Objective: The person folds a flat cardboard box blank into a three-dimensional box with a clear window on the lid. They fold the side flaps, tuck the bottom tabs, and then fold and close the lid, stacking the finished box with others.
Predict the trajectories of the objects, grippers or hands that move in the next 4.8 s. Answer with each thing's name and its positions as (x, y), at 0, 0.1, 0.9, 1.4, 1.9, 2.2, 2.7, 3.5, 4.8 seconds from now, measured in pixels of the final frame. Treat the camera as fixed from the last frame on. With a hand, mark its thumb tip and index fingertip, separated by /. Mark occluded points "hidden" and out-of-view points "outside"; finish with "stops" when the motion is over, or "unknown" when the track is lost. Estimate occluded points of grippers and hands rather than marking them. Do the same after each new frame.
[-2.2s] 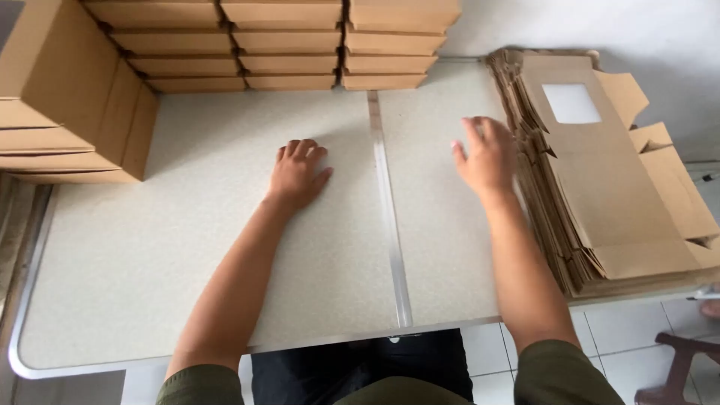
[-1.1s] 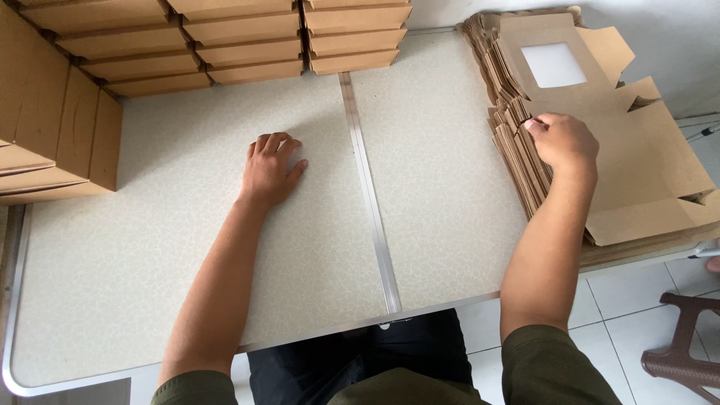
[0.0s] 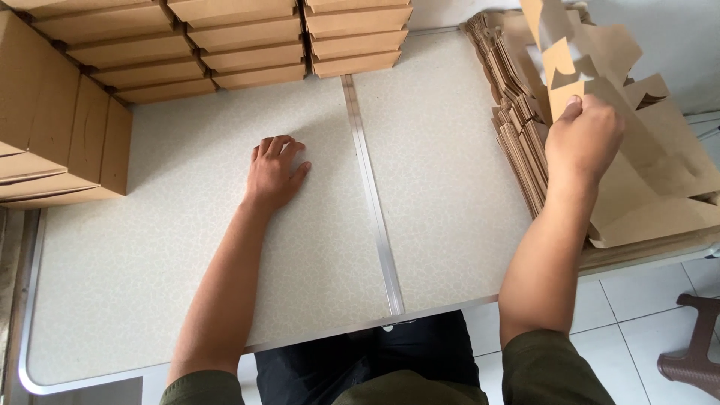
brown cardboard box blank with clear window: (602, 104) (589, 95) (353, 158) (345, 159) (326, 204) (330, 206) (332, 209) (339, 216) (333, 214)
left hand: (305, 165)/(302, 147) (305, 166)/(302, 148) (285, 160)/(281, 119) (267, 144)/(258, 134) (258, 143)/(250, 134) (267, 151)/(258, 131) (278, 159)/(265, 119) (310, 184)/(285, 145) (323, 181)/(296, 167)
right hand: (580, 104)/(575, 124) (576, 98)/(569, 120) (333, 250)/(319, 221) (421, 154)/(432, 119) (399, 175)/(400, 163) (381, 158)/(386, 133) (375, 174)/(379, 118) (354, 170)/(352, 129) (348, 161)/(370, 167)

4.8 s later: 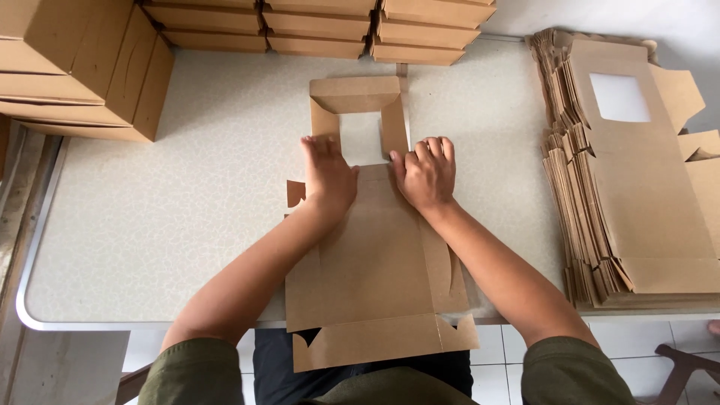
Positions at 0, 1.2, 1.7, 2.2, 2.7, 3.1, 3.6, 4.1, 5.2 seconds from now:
brown cardboard box blank with clear window: (366, 205) (365, 206) (365, 206) (366, 206) (366, 206) (365, 202) (367, 200) (366, 201) (371, 233)
left hand: (360, 169)/(334, 148) (391, 185)/(395, 150) (392, 182)/(396, 148) (378, 155)/(350, 112) (371, 146)/(338, 106) (336, 135)/(326, 92) (313, 88)/(305, 72) (325, 85)/(318, 63) (337, 131)/(336, 118)
right hand: (391, 154)/(410, 164) (387, 118)/(408, 99) (396, 142)/(410, 124) (387, 178)/(409, 161) (391, 168)/(408, 161) (404, 154)/(413, 139) (432, 111)/(440, 95) (403, 88)/(414, 63) (368, 120)/(365, 112)

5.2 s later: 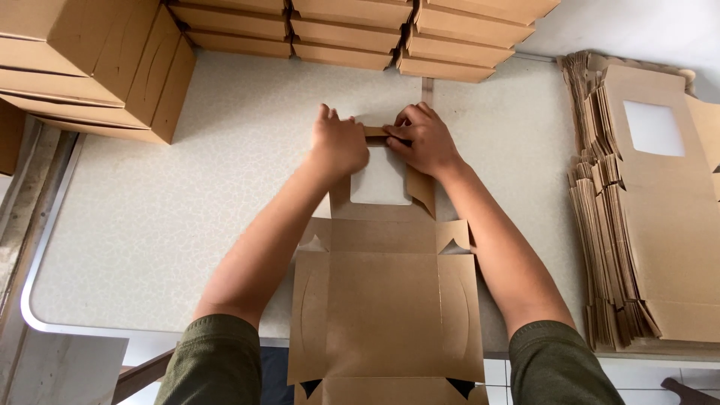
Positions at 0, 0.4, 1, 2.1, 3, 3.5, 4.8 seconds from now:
brown cardboard box blank with clear window: (382, 252) (384, 254) (384, 254) (383, 234) (372, 191) (372, 189) (378, 183)
left hand: (356, 146)/(355, 131) (357, 152)/(360, 128) (342, 151)/(342, 141) (326, 100)/(333, 99) (321, 111)/(321, 125) (308, 203)/(298, 207) (294, 313)/(306, 268)
right hand: (388, 137)/(385, 128) (386, 138)/(390, 136) (414, 131)/(424, 138) (432, 140)/(428, 112) (456, 118)/(454, 108) (447, 199)/(464, 216) (455, 324)/(459, 275)

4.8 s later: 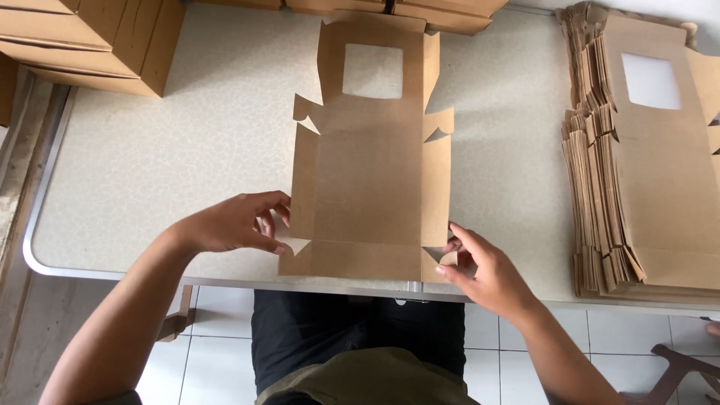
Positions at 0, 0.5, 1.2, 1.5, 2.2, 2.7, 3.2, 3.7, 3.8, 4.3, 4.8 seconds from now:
left hand: (285, 255)/(298, 217) (296, 279)/(312, 226) (311, 271)/(310, 232) (299, 253)/(300, 207) (322, 230)/(322, 232) (359, 230)/(355, 211) (347, 227)/(335, 196) (328, 233)/(323, 181) (320, 236)/(319, 183) (313, 234)/(303, 182) (316, 201)/(314, 189)
right hand: (443, 272)/(449, 226) (436, 298)/(434, 242) (423, 274)/(438, 225) (418, 266)/(417, 247) (410, 236)/(420, 240) (366, 239)/(382, 207) (366, 245)/(377, 214) (383, 245)/(397, 195) (387, 247)/(404, 199) (418, 250)/(435, 198) (427, 208)/(436, 193)

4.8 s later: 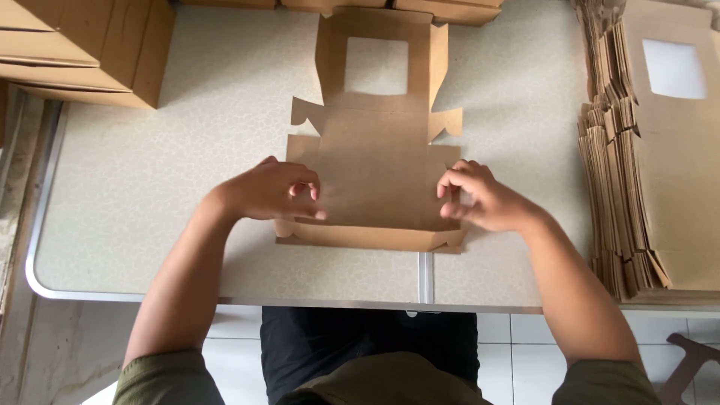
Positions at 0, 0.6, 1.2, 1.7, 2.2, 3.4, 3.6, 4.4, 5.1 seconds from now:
brown cardboard box blank with clear window: (375, 139) (375, 139) (375, 140) (374, 160) (384, 122) (379, 142) (377, 144) (370, 155) (395, 134)
left hand: (321, 215)/(319, 200) (296, 146)/(283, 126) (267, 145)/(303, 112) (310, 163)/(320, 162) (337, 153)/(283, 86) (294, 124)/(301, 110) (279, 126)/(283, 109) (306, 143)/(297, 137) (247, 99)/(261, 104)
right hand: (438, 216)/(446, 198) (443, 165)/(466, 124) (478, 158)/(438, 145) (447, 172)/(425, 175) (423, 158)/(493, 99) (456, 160)/(487, 118) (468, 151)/(470, 115) (424, 182)/(421, 173) (431, 176)/(429, 177)

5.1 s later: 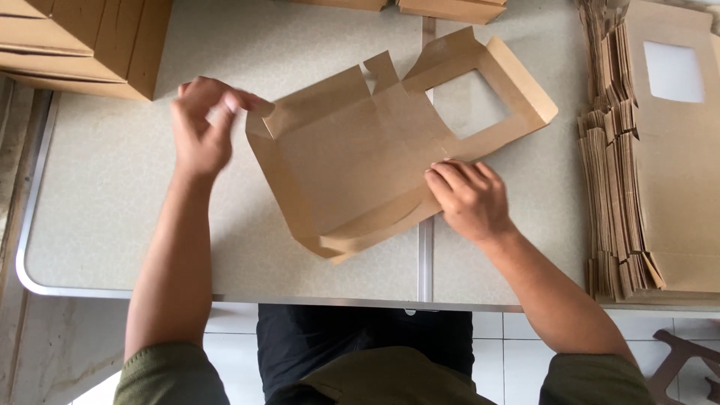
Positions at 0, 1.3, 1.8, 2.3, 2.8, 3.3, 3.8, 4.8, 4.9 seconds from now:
brown cardboard box blank with clear window: (396, 133) (370, 118) (363, 127) (366, 131) (369, 159) (373, 152) (366, 154) (374, 159) (373, 161)
left hand: (247, 95)/(261, 100) (326, 184)/(333, 180) (350, 218)/(367, 198) (253, 135)/(257, 109) (285, 128)/(302, 155) (319, 148)/(331, 137) (266, 140)/(297, 111) (336, 167)/(317, 123) (337, 168)/(317, 125)
right hand: (432, 175)/(429, 177) (420, 167)/(414, 162) (422, 179)/(406, 162) (412, 168)/(421, 136) (434, 163)/(436, 143) (433, 160)/(430, 147) (451, 171)/(427, 145) (403, 189)/(431, 146) (406, 179)/(436, 136)

